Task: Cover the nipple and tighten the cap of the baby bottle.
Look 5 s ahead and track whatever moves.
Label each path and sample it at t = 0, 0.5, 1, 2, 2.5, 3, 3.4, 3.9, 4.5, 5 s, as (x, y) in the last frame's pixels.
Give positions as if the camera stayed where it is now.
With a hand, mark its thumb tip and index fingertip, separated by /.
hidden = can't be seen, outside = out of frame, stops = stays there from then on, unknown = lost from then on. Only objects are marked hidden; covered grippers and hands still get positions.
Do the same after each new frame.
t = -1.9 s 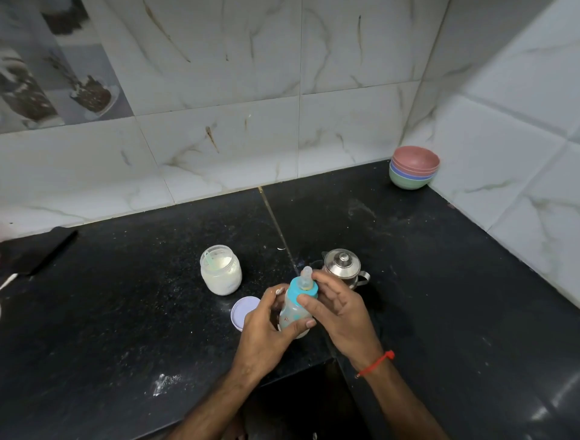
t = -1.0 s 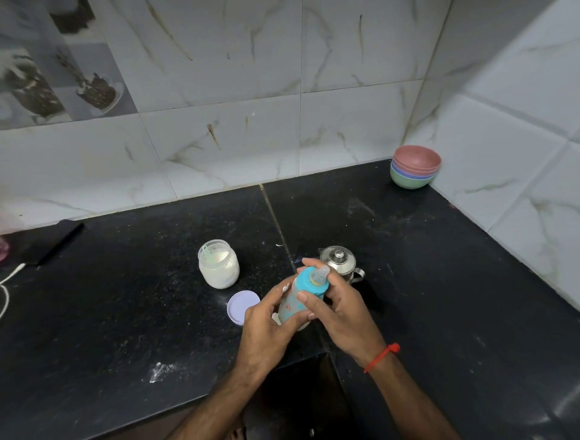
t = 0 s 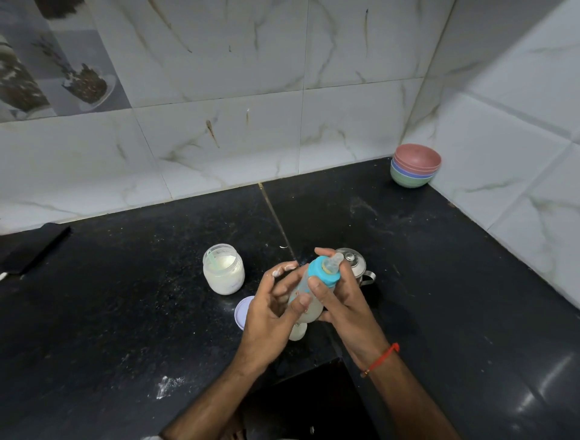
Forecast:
baby bottle with blue collar: (314, 288) (306, 277) (288, 285) (302, 287) (307, 288) (310, 286) (305, 283) (311, 282) (325, 290) (332, 294)
left hand: (306, 288)/(296, 269) (247, 305)/(238, 316) (303, 306)/(297, 273) (312, 311)/(307, 277) (316, 310)/(315, 274) (308, 315)/(314, 288) (308, 304)/(308, 280) (323, 301)/(316, 265) (332, 309)/(330, 273) (335, 317)/(339, 291)
right hand: (309, 278)/(315, 250) (302, 268)/(311, 242) (280, 276)/(288, 250) (294, 282)/(299, 255) (309, 285)/(304, 254) (315, 282)/(304, 251) (300, 276)/(303, 244) (296, 280)/(318, 229) (314, 276)/(330, 221) (316, 279)/(310, 259)

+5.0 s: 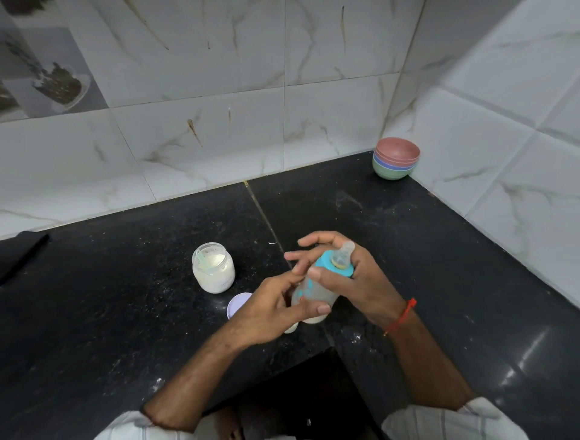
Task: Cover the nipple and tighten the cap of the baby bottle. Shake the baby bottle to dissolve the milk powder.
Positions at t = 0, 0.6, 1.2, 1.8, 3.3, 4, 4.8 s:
baby bottle with blue collar: (323, 283) (329, 276) (327, 279) (316, 269) (404, 239) (377, 265) (365, 290)
left hand: (326, 305)/(329, 280) (336, 300)/(333, 270) (334, 300)/(331, 266) (324, 287)/(308, 255) (285, 249)/(290, 260) (290, 253)/(299, 271) (306, 272)/(300, 277)
right hand: (307, 268)/(300, 250) (318, 248)/(318, 237) (317, 247)/(326, 227) (306, 269)/(334, 210) (432, 230)/(420, 221) (396, 244)/(403, 222) (368, 279)/(389, 229)

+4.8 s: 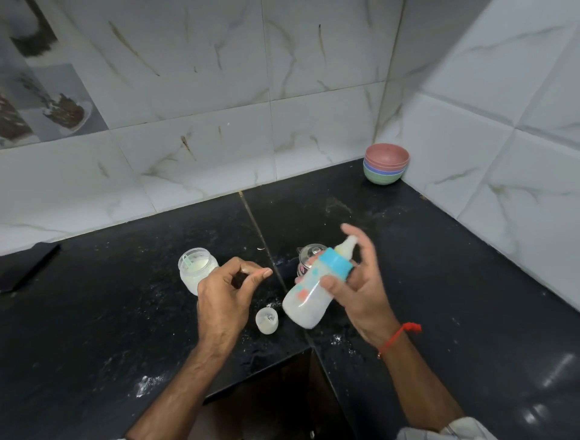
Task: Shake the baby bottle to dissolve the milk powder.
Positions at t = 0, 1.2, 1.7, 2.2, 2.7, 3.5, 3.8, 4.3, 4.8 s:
baby bottle with blue collar: (319, 285) (288, 266) (289, 262) (289, 271) (290, 275) (382, 235) (377, 229) (400, 217) (401, 221)
left hand: (268, 270)/(263, 275) (251, 255)/(247, 260) (253, 245)/(250, 256) (250, 237)/(259, 244) (263, 247)/(265, 252) (239, 258)/(222, 289) (225, 304)/(222, 298) (252, 259)/(247, 228) (248, 236)/(253, 241)
right hand: (321, 274)/(342, 227) (290, 254)/(322, 212) (292, 252)/(325, 210) (289, 267)/(311, 213) (290, 271)/(311, 218) (410, 218)/(408, 205) (404, 207)/(397, 200) (423, 217)/(402, 201) (427, 221)/(409, 208)

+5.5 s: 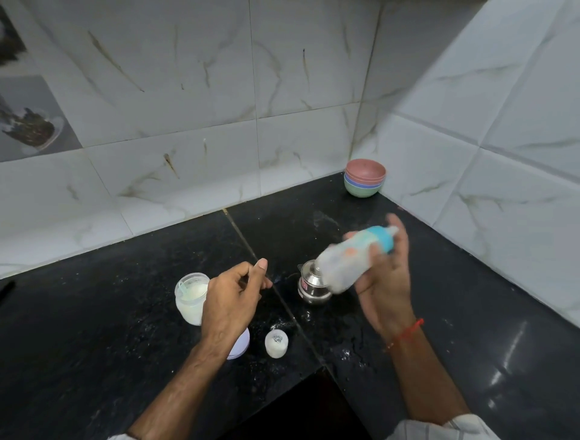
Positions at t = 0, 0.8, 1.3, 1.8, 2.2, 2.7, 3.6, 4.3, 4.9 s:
baby bottle with blue collar: (354, 258) (379, 246) (349, 263) (337, 283) (349, 273) (355, 269) (426, 233) (399, 244) (388, 254)
left hand: (262, 259)/(267, 282) (269, 258)/(271, 272) (269, 259)/(271, 273) (275, 263)/(277, 280) (274, 263)/(277, 281) (271, 262)/(274, 281) (271, 263)/(274, 281) (273, 262)/(277, 282) (277, 264)/(280, 281)
right hand: (366, 240)/(380, 215) (395, 236)/(411, 222) (354, 253)/(379, 219) (336, 279)/(360, 228) (351, 266)/(377, 220) (361, 258)/(388, 224) (453, 238)/(435, 222) (425, 241)/(416, 227) (414, 248)/(405, 237)

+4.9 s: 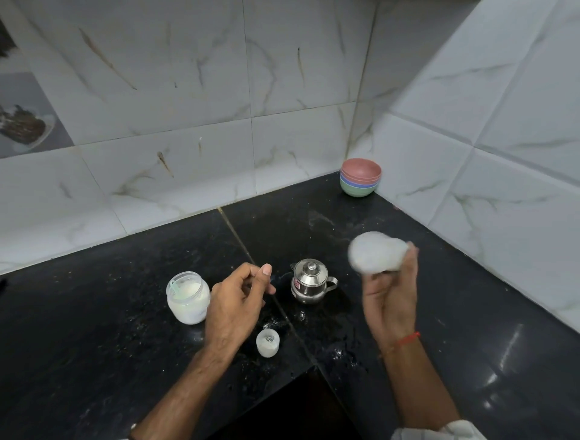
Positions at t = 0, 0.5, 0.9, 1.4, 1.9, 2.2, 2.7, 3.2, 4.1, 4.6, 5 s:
baby bottle with blue collar: (379, 253) (406, 244) (348, 263) (311, 282) (323, 271) (393, 232) (350, 256) (310, 286) (383, 234) (421, 227) (367, 236)
left hand: (266, 263)/(269, 280) (271, 265)/(274, 281) (270, 265)/(271, 282) (271, 263)/(274, 281) (268, 261)/(273, 280) (263, 261)/(268, 281) (268, 265)/(272, 279) (269, 261)/(272, 274) (266, 260)/(271, 274) (265, 255)/(269, 270) (264, 255)/(269, 267)
right hand: (404, 247)/(396, 236) (428, 251)/(405, 235) (364, 248)/(374, 229) (308, 285)/(325, 230) (326, 263)/(345, 217) (422, 233)/(404, 220) (357, 244)/(381, 215) (310, 285)/(324, 231) (406, 229)/(409, 213) (446, 237)/(424, 220) (383, 227)/(398, 203)

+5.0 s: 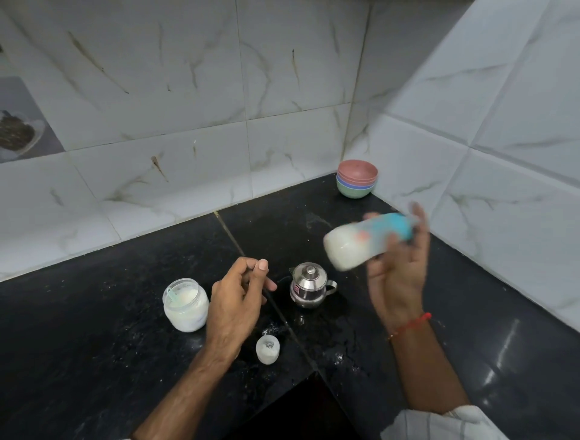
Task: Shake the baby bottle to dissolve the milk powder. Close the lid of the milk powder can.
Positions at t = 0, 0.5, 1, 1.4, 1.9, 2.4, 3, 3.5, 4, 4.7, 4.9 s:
baby bottle with blue collar: (367, 240) (328, 264) (308, 289) (360, 246) (386, 235) (277, 270) (254, 260) (236, 250) stops
glass jar of milk powder: (186, 305) (186, 305) (186, 305) (186, 305) (186, 305) (186, 305) (186, 305) (186, 305) (185, 305) (194, 287) (217, 291)
lavender round jar lid: (208, 348) (208, 348) (208, 348) (208, 348) (208, 348) (208, 348) (208, 348) (208, 348) (203, 343) (169, 256) (180, 261)
left hand: (263, 261)/(268, 273) (264, 259)/(269, 272) (268, 261)/(273, 273) (263, 262)/(269, 275) (259, 265)/(265, 276) (242, 269)/(248, 280) (195, 281)/(202, 290) (175, 310)/(160, 299) (204, 321)/(166, 293) (213, 311)/(186, 264) (235, 318)/(212, 255)
right hand: (384, 231)/(397, 206) (330, 256)/(353, 209) (305, 291)/(318, 231) (377, 234)/(391, 214) (407, 231)/(406, 220) (283, 260)/(293, 222) (255, 264)/(265, 246) (242, 290)/(243, 263) (212, 370)/(217, 319) (222, 281)/(241, 268) (229, 285)/(249, 271)

